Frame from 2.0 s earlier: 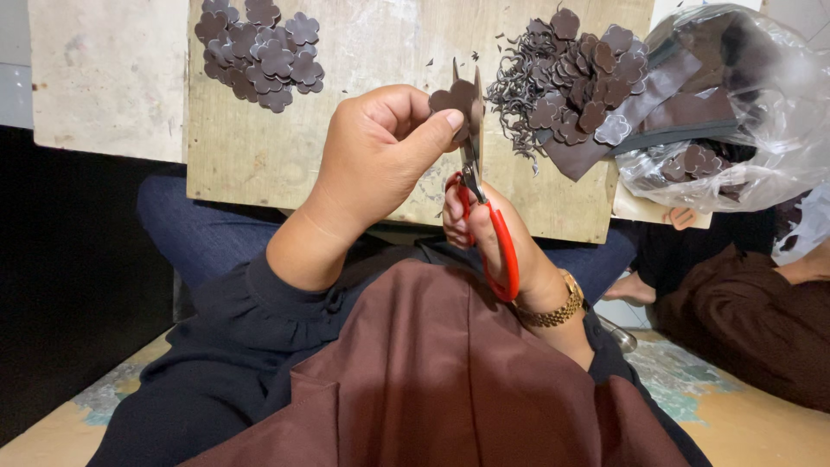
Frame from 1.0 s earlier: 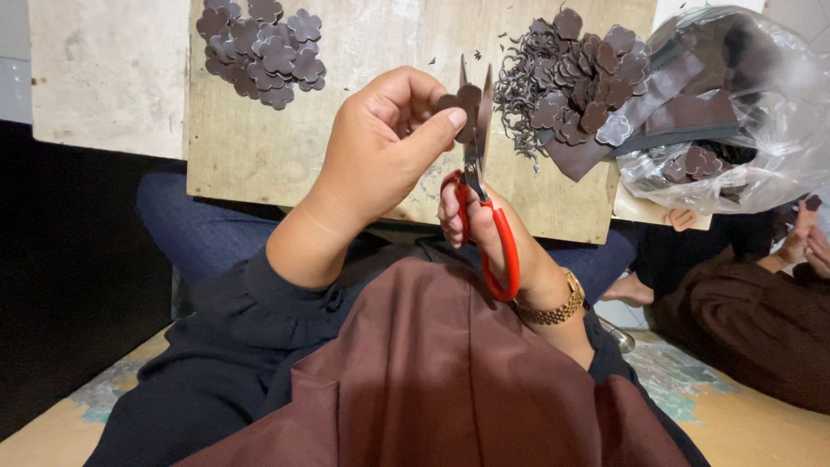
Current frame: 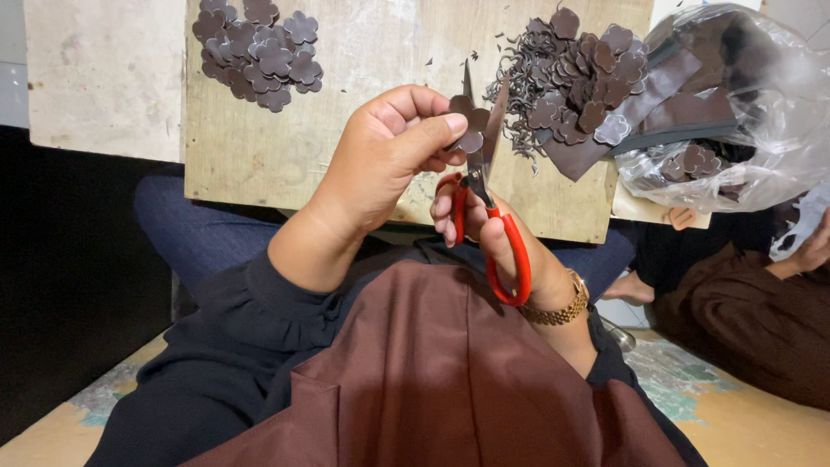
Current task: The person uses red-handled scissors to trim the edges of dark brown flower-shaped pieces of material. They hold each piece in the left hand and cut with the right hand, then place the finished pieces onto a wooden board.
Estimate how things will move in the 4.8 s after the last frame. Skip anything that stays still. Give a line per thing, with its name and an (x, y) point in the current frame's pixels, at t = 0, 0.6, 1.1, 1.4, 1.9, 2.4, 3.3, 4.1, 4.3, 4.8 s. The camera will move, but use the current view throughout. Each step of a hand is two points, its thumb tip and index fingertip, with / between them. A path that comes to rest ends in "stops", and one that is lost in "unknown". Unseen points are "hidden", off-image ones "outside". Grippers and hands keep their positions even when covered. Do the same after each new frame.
red-handled scissors: (481, 189) (487, 191) (484, 187) (484, 186) (482, 188) (479, 187) (474, 189) (471, 191) (475, 183) (508, 168)
dark brown flower-shaped piece: (467, 123) (474, 133) (478, 140) (477, 137) (469, 138) (459, 134) (438, 130) (432, 134) (435, 134) (267, 48)
left hand: (452, 119)/(451, 116) (466, 137)/(467, 132) (467, 137)/(461, 128) (465, 132)/(460, 127) (457, 132)/(459, 118) (451, 125)/(454, 117) (442, 117)/(440, 119) (439, 130)/(437, 131) (439, 133)/(442, 129) (304, 73)/(261, 43)
right hand: (498, 225)/(439, 204) (504, 223)/(445, 193) (496, 213)/(446, 194) (493, 205)/(458, 214) (491, 210)/(464, 220) (486, 208)/(463, 221) (476, 209)/(460, 223) (473, 214)/(458, 222) (467, 202)/(461, 212) (487, 180)/(488, 191)

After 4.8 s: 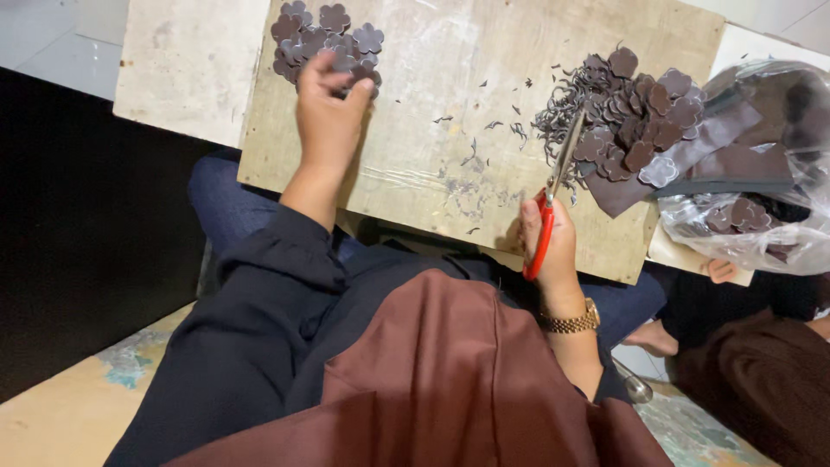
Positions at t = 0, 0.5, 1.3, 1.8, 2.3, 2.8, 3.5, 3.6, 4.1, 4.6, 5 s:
red-handled scissors: (550, 195) (601, 203) (637, 210) (633, 212) (645, 206) (642, 207) (638, 203) stops
dark brown flower-shaped piece: hidden hidden hidden hidden hidden hidden (601, 130) (601, 130) (601, 130) (592, 131) (559, 117)
left hand: (369, 81)/(335, 49) (491, 212)/(463, 119) (605, 185)/(635, 105) (620, 170)/(636, 155) (636, 165)/(645, 118) (620, 150)/(658, 106) (596, 151)/(602, 108) (595, 151)/(599, 114) (600, 145)/(613, 101) (585, 138)/(589, 137) (541, 120)/(551, 117)
right hand: (527, 204)/(526, 215) (582, 192)/(567, 213) (613, 189)/(594, 212) (611, 190)/(594, 208) (623, 184)/(605, 205) (618, 187)/(603, 201) (614, 187)/(600, 202) stops

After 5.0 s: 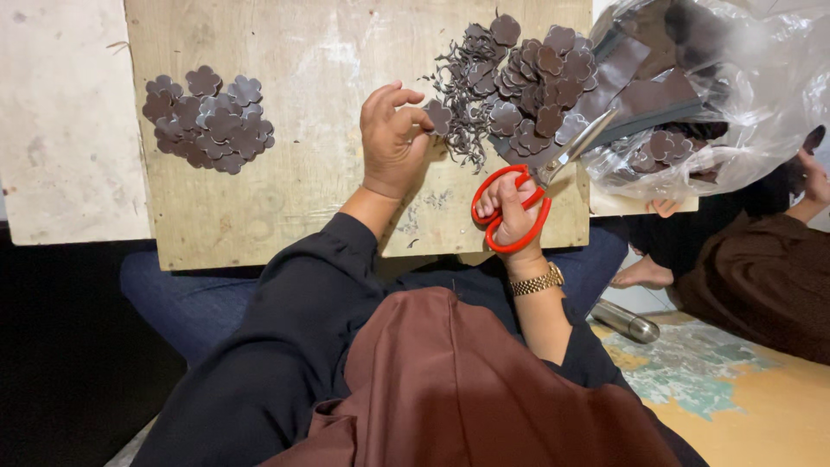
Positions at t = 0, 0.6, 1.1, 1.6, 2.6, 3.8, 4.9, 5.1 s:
red-handled scissors: (536, 180) (526, 183) (485, 178) (430, 208) (414, 225) (418, 223) (410, 223) (410, 224)
dark brown flower-shaped piece: (438, 118) (378, 134) (387, 146) (390, 156) (380, 168) (394, 173) (379, 175) (380, 175)
left hand: (424, 126)/(429, 121) (363, 126)/(370, 109) (369, 157)/(376, 111) (372, 160)/(372, 128) (381, 168)/(371, 131) (394, 168)/(382, 162) (383, 169)/(373, 165) (383, 170)/(374, 167)
right hand: (507, 169)/(503, 188) (497, 170)/(496, 187) (448, 187)/(462, 196) (416, 253)/(403, 225) (422, 265)/(386, 217) (418, 246)/(394, 244) (420, 254)/(399, 255) (416, 248)/(402, 258)

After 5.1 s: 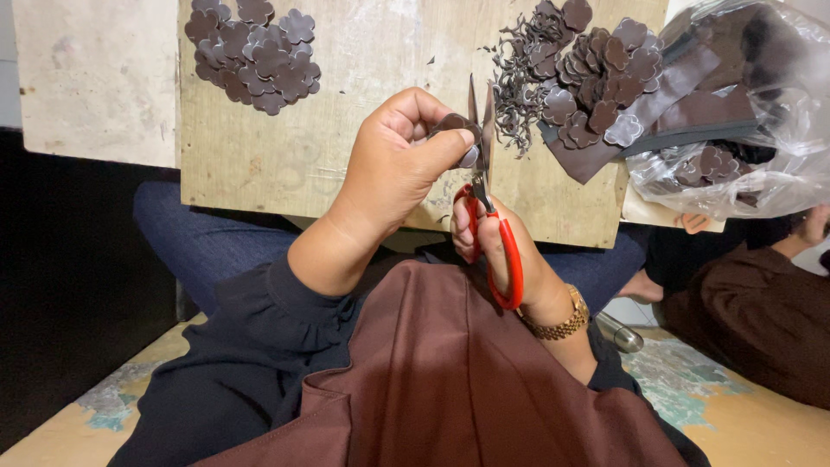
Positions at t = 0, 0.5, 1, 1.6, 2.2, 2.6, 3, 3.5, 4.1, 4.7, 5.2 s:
red-handled scissors: (482, 195) (479, 196) (479, 192) (474, 195) (470, 195) (470, 196) (470, 196) (466, 199) (461, 203) stops
dark brown flower-shaped piece: (459, 139) (444, 135) (438, 130) (438, 115) (440, 126) (440, 126) (443, 126) (435, 128) (429, 132) stops
left hand: (465, 133)/(455, 129) (456, 131)/(448, 121) (446, 125)/(446, 111) (447, 127)/(446, 115) (448, 139)/(440, 112) (449, 137)/(436, 115) (451, 137)/(438, 120) (446, 139)/(433, 122) (440, 145)/(428, 122) stops
right hand: (492, 220)/(461, 229) (483, 220)/(466, 232) (480, 216)/(463, 226) (451, 228)/(449, 213) (487, 233)/(439, 209) (488, 238)/(441, 211) (482, 228)/(444, 223) (479, 232)/(454, 233) (470, 230)/(449, 236) (472, 233)/(443, 235) (466, 226)/(446, 234)

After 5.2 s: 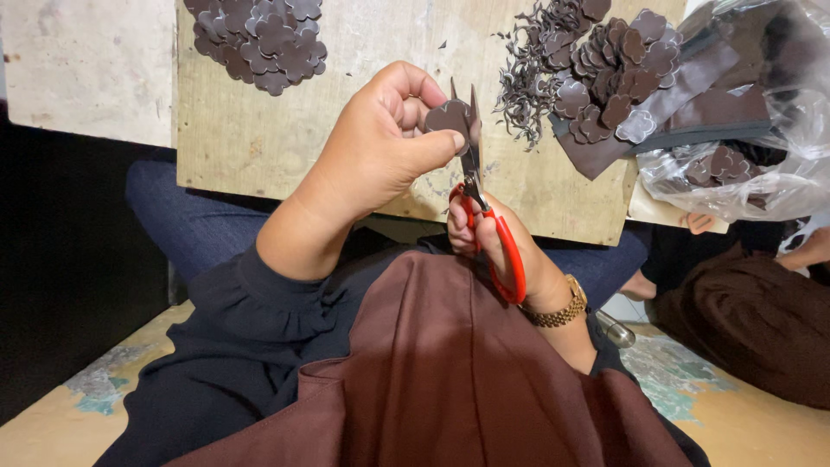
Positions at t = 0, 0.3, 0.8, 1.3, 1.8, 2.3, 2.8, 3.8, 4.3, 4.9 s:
red-handled scissors: (475, 195) (476, 194) (476, 195) (477, 197) (484, 195) (488, 195) (489, 193) (492, 189) (531, 162) (587, 156)
dark brown flower-shaped piece: (449, 125) (449, 124) (452, 132) (460, 139) (467, 142) (473, 141) (476, 144) (481, 141) (474, 116) (491, 110)
left hand: (455, 139)/(444, 105) (456, 137)/(445, 103) (459, 144)/(449, 110) (461, 147)/(451, 135) (469, 148)/(459, 139) (471, 147)/(466, 141) (472, 137)/(470, 128) (475, 135)/(468, 127) (474, 116)/(461, 104) (491, 112)/(465, 127)
right hand: (484, 222)/(459, 228) (484, 222)/(460, 228) (492, 227)/(457, 224) (493, 239)/(443, 183) (494, 231)/(446, 186) (502, 231)/(449, 189) (508, 234)/(450, 187) (503, 211)/(458, 207) (512, 176)/(511, 181) (547, 159)/(548, 182)

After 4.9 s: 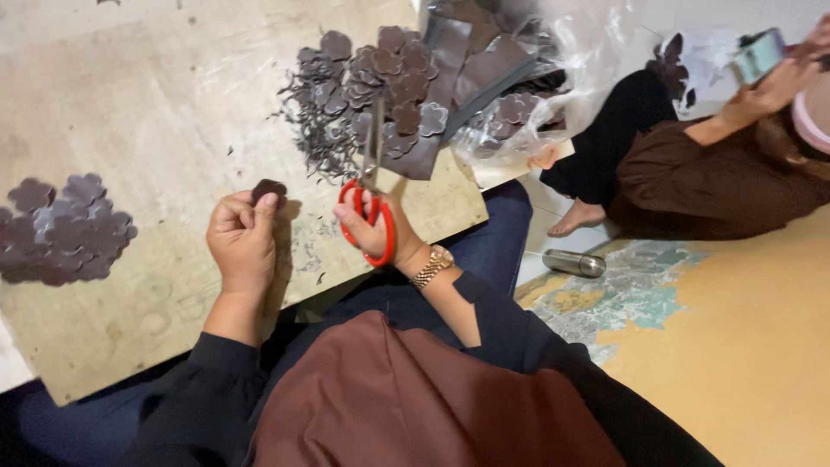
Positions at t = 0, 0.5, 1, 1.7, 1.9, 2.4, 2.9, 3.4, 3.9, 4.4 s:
red-handled scissors: (370, 184) (370, 187) (359, 187) (316, 161) (311, 163) (334, 182) (246, 248) (253, 273) (253, 282) (251, 279)
dark brown flower-shaped piece: (268, 195) (278, 180) (260, 180) (199, 149) (182, 171) (213, 156) (127, 227) (164, 239) (166, 253) (173, 253)
left hand: (270, 196)/(253, 221) (281, 182)/(266, 207) (264, 175)/(249, 205) (200, 131)/(192, 137) (192, 174)/(181, 179) (212, 153)/(210, 151) (102, 228)/(98, 198) (159, 242)/(142, 222) (167, 255)/(135, 245) (178, 253)/(150, 249)
right hand: (336, 207)/(354, 222) (339, 210)/(356, 222) (327, 201)/(337, 216) (269, 163)/(278, 177) (263, 161)/(274, 177) (292, 186)/(300, 205) (247, 293)/(241, 260) (262, 326)/(239, 270) (256, 341)/(242, 273) (262, 318)/(241, 275)

